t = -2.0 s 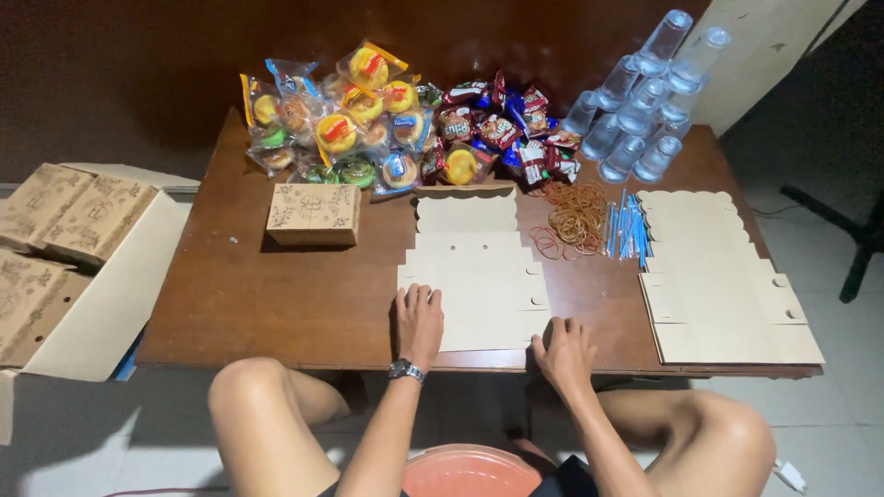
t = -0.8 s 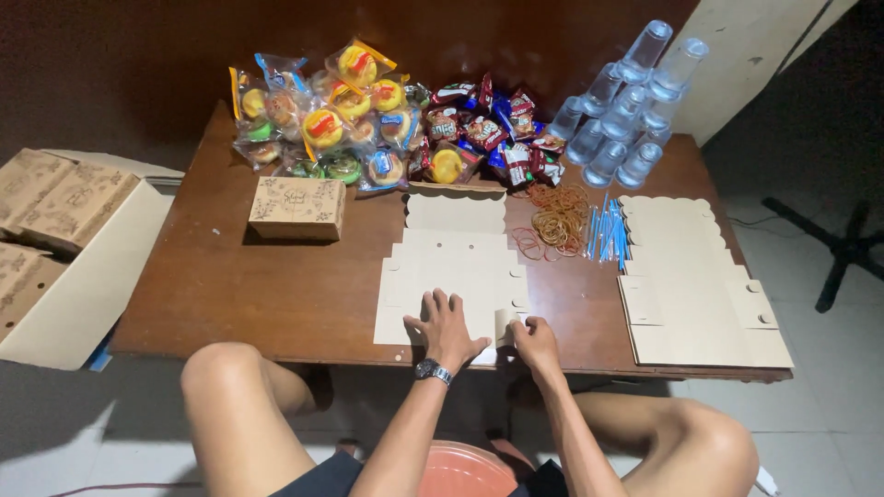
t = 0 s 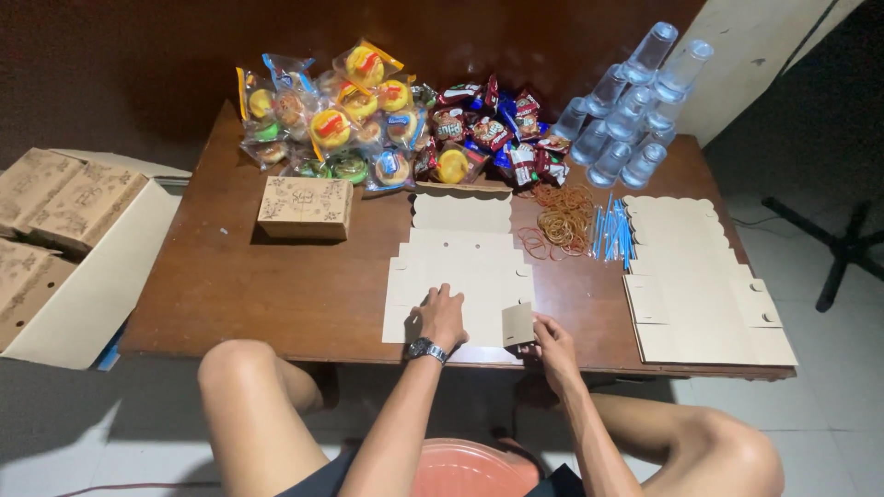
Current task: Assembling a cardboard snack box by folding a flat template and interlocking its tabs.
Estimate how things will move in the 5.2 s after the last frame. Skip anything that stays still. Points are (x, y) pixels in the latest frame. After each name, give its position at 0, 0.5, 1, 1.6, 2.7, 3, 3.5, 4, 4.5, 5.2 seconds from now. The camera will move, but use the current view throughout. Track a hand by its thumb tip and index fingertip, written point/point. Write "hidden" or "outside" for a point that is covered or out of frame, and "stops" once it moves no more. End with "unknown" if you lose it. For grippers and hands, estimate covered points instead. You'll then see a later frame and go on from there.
left hand: (462, 339)/(461, 306) (465, 340)/(462, 302) (462, 324)/(461, 303) (477, 326)/(475, 301) (470, 340)/(486, 311) (470, 340)/(486, 311) (468, 340)/(486, 311) (466, 340)/(487, 312) (470, 343)/(486, 313) (473, 344)/(487, 312)
right hand: (531, 323)/(528, 315) (506, 333)/(508, 325) (500, 335)/(505, 314) (497, 335)/(500, 313) (502, 344)/(498, 325) (502, 358)/(497, 338) (501, 371)/(498, 348) (497, 348)/(497, 327) (514, 327)/(520, 306) (512, 312)/(517, 292)

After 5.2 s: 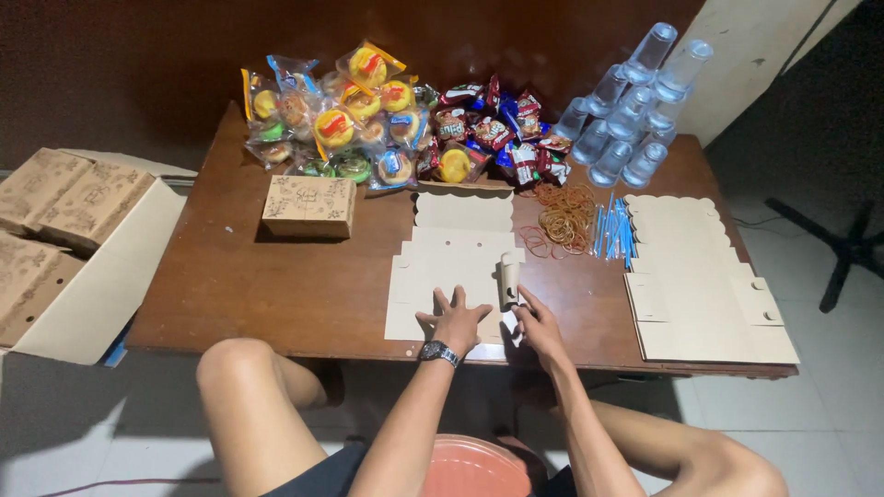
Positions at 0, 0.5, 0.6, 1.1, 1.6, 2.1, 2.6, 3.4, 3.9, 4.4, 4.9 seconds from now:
left hand: (476, 339)/(490, 308) (476, 340)/(472, 294) (476, 340)/(474, 283) (480, 320)/(480, 303) (476, 315)/(480, 299) (476, 316)/(479, 299) (473, 313)/(477, 297) (474, 318)/(475, 299) stops
right hand: (515, 308)/(519, 288) (507, 303)/(496, 291) (504, 305)/(494, 291) (504, 297)/(503, 281) (497, 288)/(500, 264) (494, 285)/(498, 262) (498, 298)/(498, 278) (498, 328)/(499, 303) (500, 302)/(499, 285) (501, 283)/(499, 265) (499, 283)/(503, 266)

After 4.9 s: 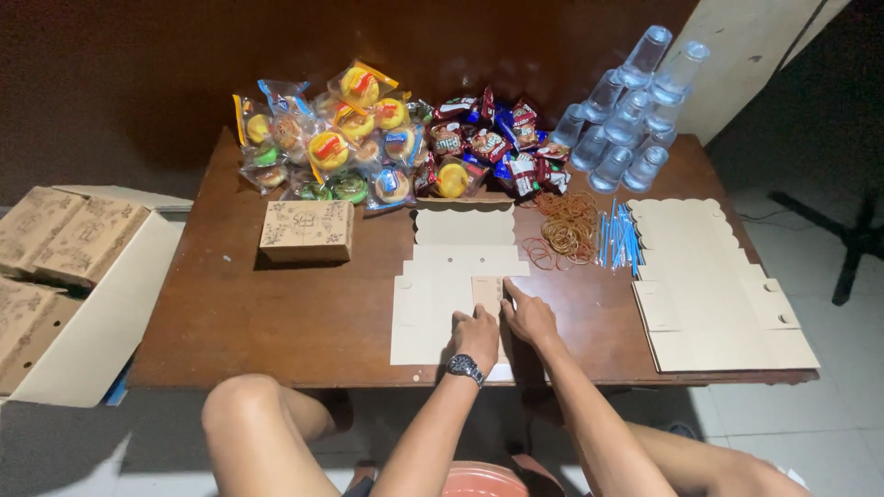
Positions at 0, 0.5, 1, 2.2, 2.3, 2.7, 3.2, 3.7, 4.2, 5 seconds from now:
left hand: (482, 345)/(484, 320) (496, 343)/(493, 299) (498, 346)/(491, 283) (499, 346)/(492, 287) (500, 346)/(490, 287) (503, 345)/(478, 279) (501, 345)/(486, 285) (491, 325)/(484, 285) stops
right hand: (504, 301)/(507, 283) (512, 287)/(527, 274) (508, 288)/(530, 277) (509, 278)/(504, 272) (507, 279)/(502, 273) (501, 282)/(504, 268) (494, 280)/(497, 257) (497, 282)/(498, 265) (504, 296)/(501, 284) (495, 278)/(500, 265)

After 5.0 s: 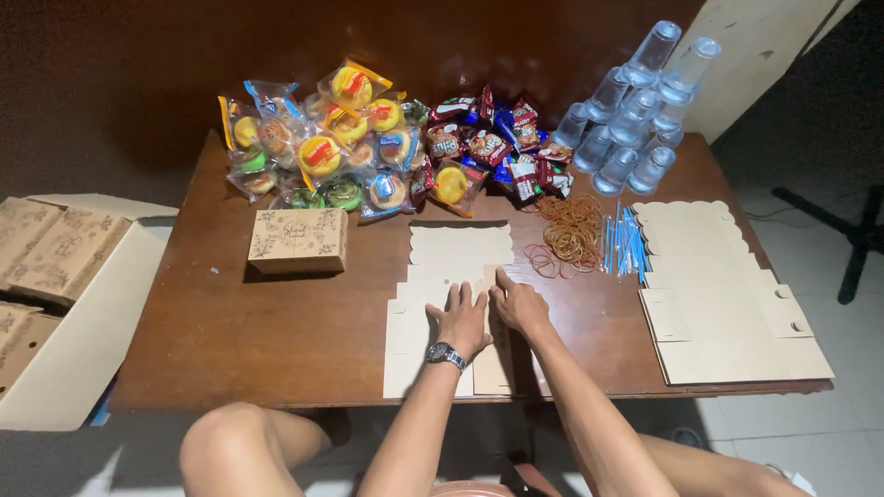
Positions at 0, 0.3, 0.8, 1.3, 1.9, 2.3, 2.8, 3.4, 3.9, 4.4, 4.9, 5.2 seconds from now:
left hand: (491, 339)/(485, 296) (491, 338)/(484, 295) (489, 338)/(483, 296) (491, 339)/(479, 299) (414, 392)/(370, 380) (413, 394)/(374, 377) (430, 397)/(392, 379) (440, 404)/(434, 377) (459, 418)/(460, 395) (446, 402)/(436, 371) (443, 386)/(435, 355) (447, 413)/(437, 377)
right hand: (494, 286)/(498, 272) (494, 283)/(498, 268) (493, 309)/(499, 292) (501, 364)/(500, 337) (486, 372)/(485, 341) (457, 372)/(458, 345) (444, 375)/(456, 347) (439, 377)/(456, 347) (455, 365)/(461, 344) (455, 373)/(448, 347) (447, 373)/(442, 349) (445, 372)/(442, 346)

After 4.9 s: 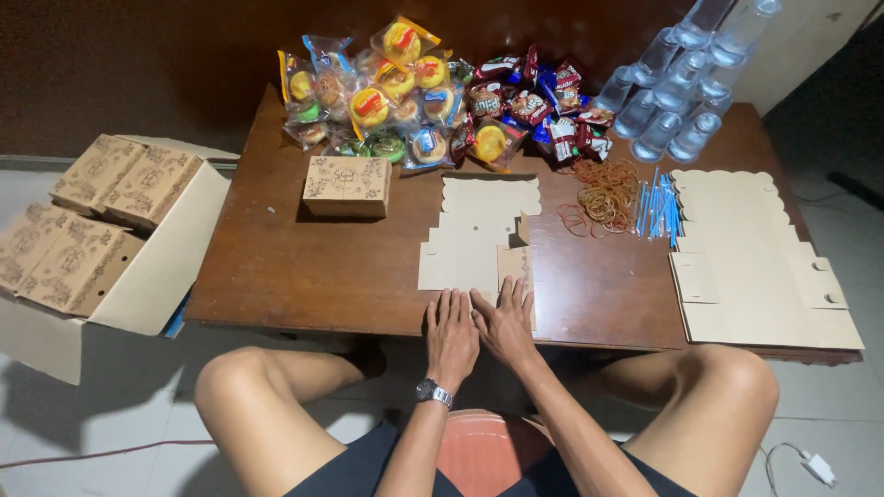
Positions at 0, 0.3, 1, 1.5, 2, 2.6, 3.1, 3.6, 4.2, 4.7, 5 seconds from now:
left hand: (471, 323)/(466, 296) (473, 347)/(466, 314) (474, 337)/(465, 306) (467, 307)/(425, 277) (466, 306)/(437, 271) (468, 314)/(474, 275) (469, 314)/(466, 289) (469, 299)/(465, 269) (469, 279)/(466, 250) (466, 322)/(466, 292) (469, 308)/(465, 279)
right hand: (476, 314)/(472, 293) (474, 313)/(472, 291) (475, 314)/(473, 290) (472, 314)/(472, 294) (472, 312)/(475, 286) (473, 315)/(484, 271) (473, 314)/(485, 285) stops

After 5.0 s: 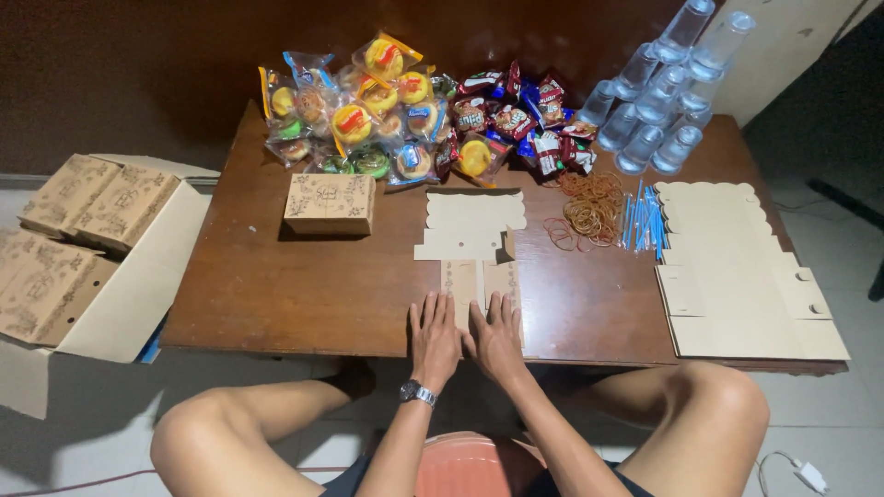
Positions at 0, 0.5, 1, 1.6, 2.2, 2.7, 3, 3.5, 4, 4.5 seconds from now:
left hand: (455, 327)/(451, 297) (454, 287)/(433, 260) (454, 286)/(422, 243) (451, 287)/(451, 235) (451, 298)/(455, 255) (448, 272)/(449, 241) (452, 254)/(449, 230) (445, 290)/(450, 254) (451, 255)/(437, 236) (452, 239)/(450, 211)
right hand: (461, 333)/(473, 304) (479, 315)/(475, 307) (480, 311)/(468, 285) (479, 294)/(471, 249) (470, 278)/(463, 256) (470, 277)/(461, 258) (470, 277)/(461, 256) (471, 278)/(462, 257) (471, 272)/(458, 260) (477, 284)/(454, 263)

